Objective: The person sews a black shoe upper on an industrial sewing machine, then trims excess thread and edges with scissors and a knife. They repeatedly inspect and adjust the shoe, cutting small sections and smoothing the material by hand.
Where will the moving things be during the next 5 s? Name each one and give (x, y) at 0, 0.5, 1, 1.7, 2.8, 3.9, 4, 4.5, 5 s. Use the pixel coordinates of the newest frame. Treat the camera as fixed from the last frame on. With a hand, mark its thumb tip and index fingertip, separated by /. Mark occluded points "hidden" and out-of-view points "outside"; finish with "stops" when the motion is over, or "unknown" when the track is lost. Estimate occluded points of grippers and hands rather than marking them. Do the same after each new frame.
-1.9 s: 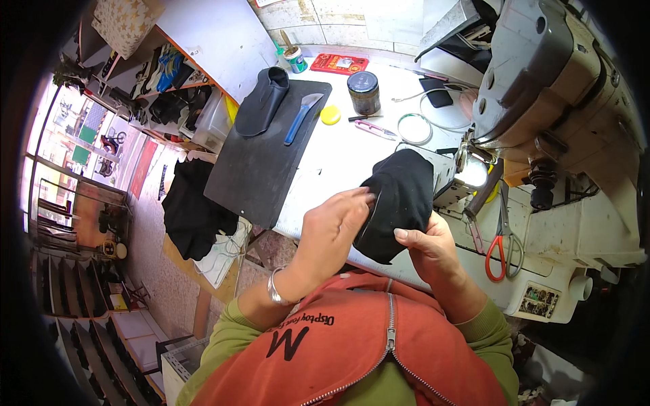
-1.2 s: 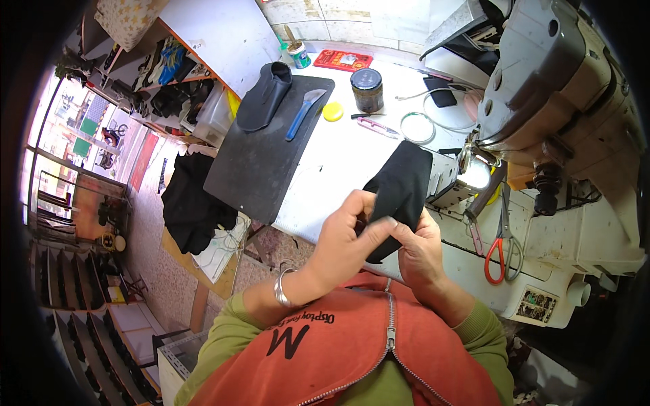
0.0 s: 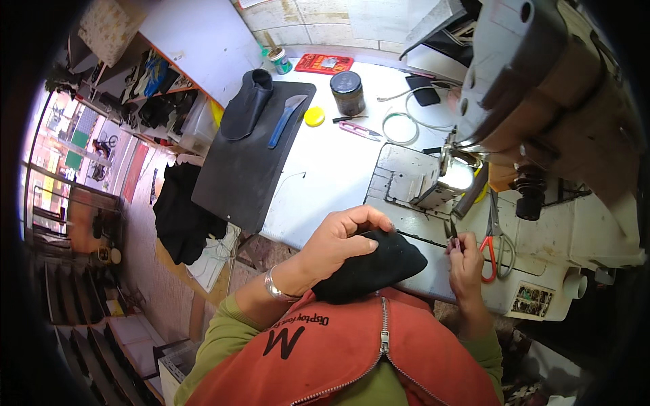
black shoe upper: (372, 266) (390, 247) (388, 246) (389, 247) (391, 251) (390, 258) (397, 254) (373, 211) (356, 197)
pink thread snips: (453, 239) (429, 238) (427, 237) (425, 236) (425, 243) (413, 241) (457, 222) (428, 225) (401, 233)
left hand: (374, 246)/(389, 230) (399, 225)/(407, 192) (397, 229)/(405, 192) (398, 231)/(404, 192) (397, 237)/(401, 197) (398, 245)/(401, 200) (395, 242)/(398, 197) (354, 209)/(344, 173) (356, 229)/(349, 218)
right hand: (455, 248)/(454, 242) (425, 246)/(422, 234) (424, 247)/(416, 231) (423, 248)/(415, 232) (420, 254)/(417, 239) (424, 236)/(429, 230) (443, 227)/(450, 222) (402, 227)/(406, 217) (373, 237)/(377, 218)

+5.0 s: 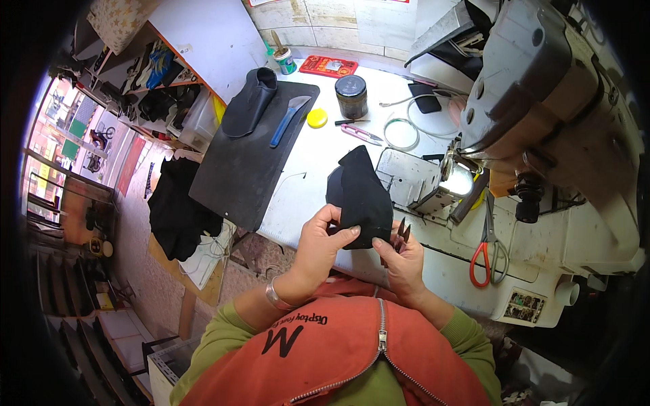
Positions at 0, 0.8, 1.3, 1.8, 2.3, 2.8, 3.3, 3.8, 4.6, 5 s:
black shoe upper: (360, 199) (352, 212) (345, 219) (345, 216) (337, 222) (336, 225) (329, 216) (335, 212) (347, 279) (355, 265)
pink thread snips: (402, 235) (388, 242) (388, 214) (390, 220) (374, 219) (370, 221) (379, 215) (394, 230) (395, 236) (419, 234)
left hand: (359, 230)/(351, 219) (354, 234)/(362, 210) (363, 248)/(366, 224) (357, 247)/(363, 230) (347, 236)/(356, 221) (345, 241)/(354, 228) (347, 247)/(349, 231) (347, 230)/(350, 215) (365, 259)/(363, 254) (356, 242)/(360, 244)
right hand: (375, 238)/(378, 220) (364, 244)/(381, 249) (367, 225)/(369, 225) (366, 219)/(370, 229) (363, 226)/(357, 236) (358, 229)/(355, 238) (358, 223)/(360, 224) (366, 234)/(373, 230) (378, 250)/(379, 246) (383, 242)/(395, 224)

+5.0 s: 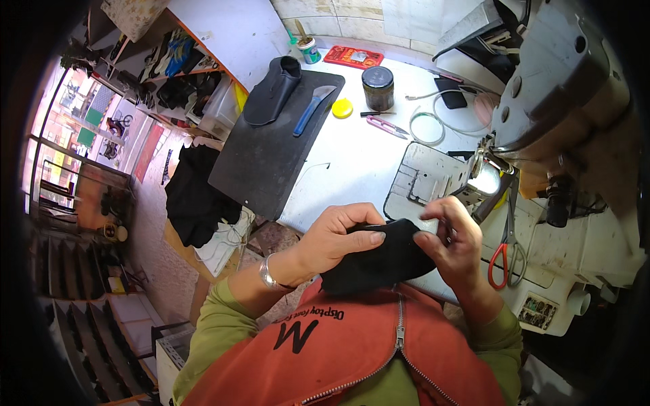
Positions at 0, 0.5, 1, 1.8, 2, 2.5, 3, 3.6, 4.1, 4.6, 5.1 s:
black shoe upper: (380, 260) (398, 264) (416, 261) stops
pink thread snips: (445, 231) (451, 249) (457, 251) (454, 250) (454, 250) (447, 241) (453, 246) (451, 248) (459, 245) (459, 240) (454, 247)
left hand: (383, 236)/(386, 238) (410, 240)/(411, 239) (429, 245)/(433, 237) (426, 243)/(430, 232) unknown
right hand: (410, 237)/(421, 220) (434, 251)/(444, 250) (450, 257)/(463, 240) (446, 256)/(459, 240) (445, 257)/(458, 239) (441, 246)/(451, 232) (446, 252)/(458, 238) (443, 254)/(456, 241) (448, 245)/(449, 237) (463, 230)/(464, 231) (443, 256)/(456, 240)

